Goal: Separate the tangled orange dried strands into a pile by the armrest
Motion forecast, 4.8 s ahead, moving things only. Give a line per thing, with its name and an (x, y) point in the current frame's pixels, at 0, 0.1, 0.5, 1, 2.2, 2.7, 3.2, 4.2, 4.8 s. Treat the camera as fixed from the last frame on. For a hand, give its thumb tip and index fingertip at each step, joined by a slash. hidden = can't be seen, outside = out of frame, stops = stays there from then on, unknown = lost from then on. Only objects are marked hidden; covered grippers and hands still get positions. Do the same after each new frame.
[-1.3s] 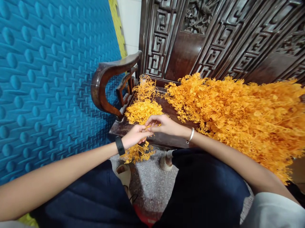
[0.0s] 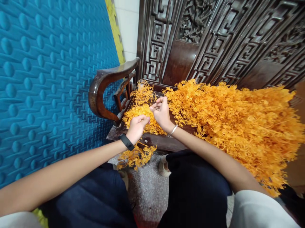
orange dried branch with curly strands: (138, 153) (139, 153) (149, 166) (144, 162) (141, 156) (143, 147) (140, 150) (134, 163) (135, 154)
left hand: (151, 118)/(149, 124) (151, 118)/(149, 124) (164, 151)/(159, 159) (158, 148)/(155, 155) (153, 130)/(153, 131) (150, 127)/(149, 126) (149, 121)/(149, 128) (153, 132)/(150, 141) (151, 137)/(140, 142)
right hand: (152, 108)/(158, 102) (152, 109)/(159, 104) (160, 103)/(165, 100) (172, 128)/(171, 129) (159, 113)/(157, 114) (155, 125)/(151, 120) (152, 124)/(153, 123) (167, 121)/(167, 120) (151, 131)/(146, 126)

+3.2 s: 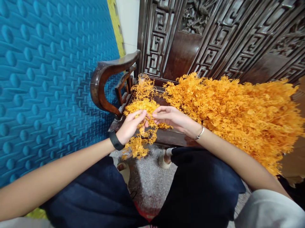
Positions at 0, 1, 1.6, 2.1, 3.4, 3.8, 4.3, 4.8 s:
orange dried branch with curly strands: (141, 141) (135, 153) (136, 145) (135, 144) (140, 146) (138, 143) (134, 145) (135, 143)
left hand: (149, 113)/(149, 120) (153, 124)/(150, 133) (151, 129)/(141, 134) (146, 128)/(144, 127) (149, 118)/(144, 124) (145, 116)/(142, 122) (150, 119)/(143, 122) (148, 115)/(144, 119)
right hand: (153, 116)/(154, 115) (167, 115)/(168, 115) (152, 122)/(147, 119) (144, 126)/(147, 122) (152, 111)/(147, 112) (148, 109)/(142, 107) (150, 115)/(144, 114) (150, 110)/(148, 112)

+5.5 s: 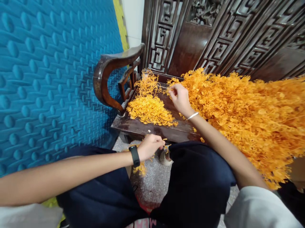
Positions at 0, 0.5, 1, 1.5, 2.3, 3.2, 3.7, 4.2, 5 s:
orange dried branch with curly strands: (142, 160) (141, 153) (141, 145) (141, 140) (133, 139) (131, 143) (139, 139) (147, 144) (135, 141)
left hand: (164, 137)/(160, 144) (159, 139)/(157, 139) (158, 124)/(156, 125) (150, 110)/(153, 109) (153, 115)/(149, 120) (147, 119)/(145, 121) (145, 111)/(153, 114) (147, 112)/(151, 115) (154, 116)/(151, 117)
right hand: (168, 94)/(165, 93) (167, 110)/(166, 110) (164, 104)/(163, 106) (154, 124)/(155, 115) (155, 113)/(161, 111) (168, 111)/(167, 110) (158, 111)/(157, 111) (144, 131)/(141, 129) (155, 111)/(153, 110)

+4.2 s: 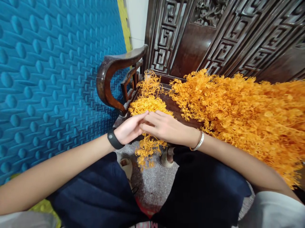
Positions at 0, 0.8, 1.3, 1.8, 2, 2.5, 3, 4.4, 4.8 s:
orange dried branch with curly strands: (149, 146) (137, 141) (133, 146) (135, 145) (136, 148) (142, 158) (141, 155) (135, 146) (143, 143)
left hand: (149, 113)/(153, 116) (157, 117)/(153, 118) (154, 115)/(149, 118) (153, 108)/(145, 110) (156, 118)/(148, 122) (155, 131)/(155, 133) (158, 128)/(160, 127) (151, 112)/(148, 110) (131, 92)/(142, 107)
right hand: (146, 132)/(143, 130) (158, 112)/(156, 111) (157, 108)/(153, 107) (153, 100)/(149, 100) (164, 91)/(159, 90) (171, 109)/(170, 110) (171, 106)/(169, 108) (144, 143)/(138, 138) (157, 134)/(148, 132)

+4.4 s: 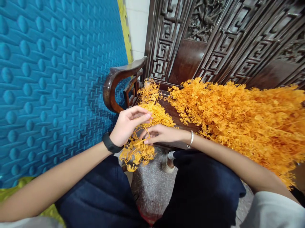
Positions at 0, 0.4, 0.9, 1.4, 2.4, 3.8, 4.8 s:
orange dried branch with curly strands: (138, 148) (145, 145) (146, 137) (143, 146) (155, 154) (155, 165) (151, 149)
left hand: (152, 116)/(149, 115) (135, 99)/(144, 112) (149, 124)/(150, 117) (151, 126)/(150, 130) (158, 128)/(156, 137) (161, 152)/(157, 156) (149, 113)/(155, 136)
right hand: (146, 145)/(140, 142) (158, 136)/(149, 134) (162, 130)/(151, 124) (169, 111)/(160, 111) (158, 123)/(158, 126) (163, 123)/(161, 122) (149, 135)/(145, 130)

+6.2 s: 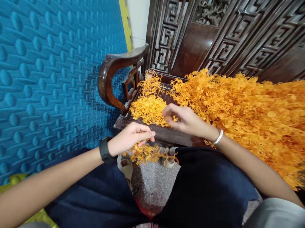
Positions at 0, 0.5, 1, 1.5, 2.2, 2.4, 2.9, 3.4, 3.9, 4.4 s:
orange dried branch with curly strands: (149, 153) (152, 152) (152, 145) (152, 145) (149, 146) (149, 149) (150, 153) (153, 155) (153, 153) (160, 166)
left hand: (156, 133)/(153, 143) (158, 132)/(158, 140) (160, 121)/(162, 135) (154, 113)/(158, 139) (158, 121)/(157, 137) (162, 134)/(156, 142) (159, 134)/(157, 145) (159, 128)/(158, 141) (159, 126)/(158, 136) (166, 153)/(163, 166)
right hand: (169, 121)/(166, 117) (170, 117)/(170, 116) (164, 114)/(162, 114) (152, 140)/(146, 136) (152, 130)/(159, 125) (154, 129)/(156, 119) (154, 123)/(160, 120) (158, 114)/(162, 112) (155, 108)/(161, 108) (174, 95)/(178, 94)

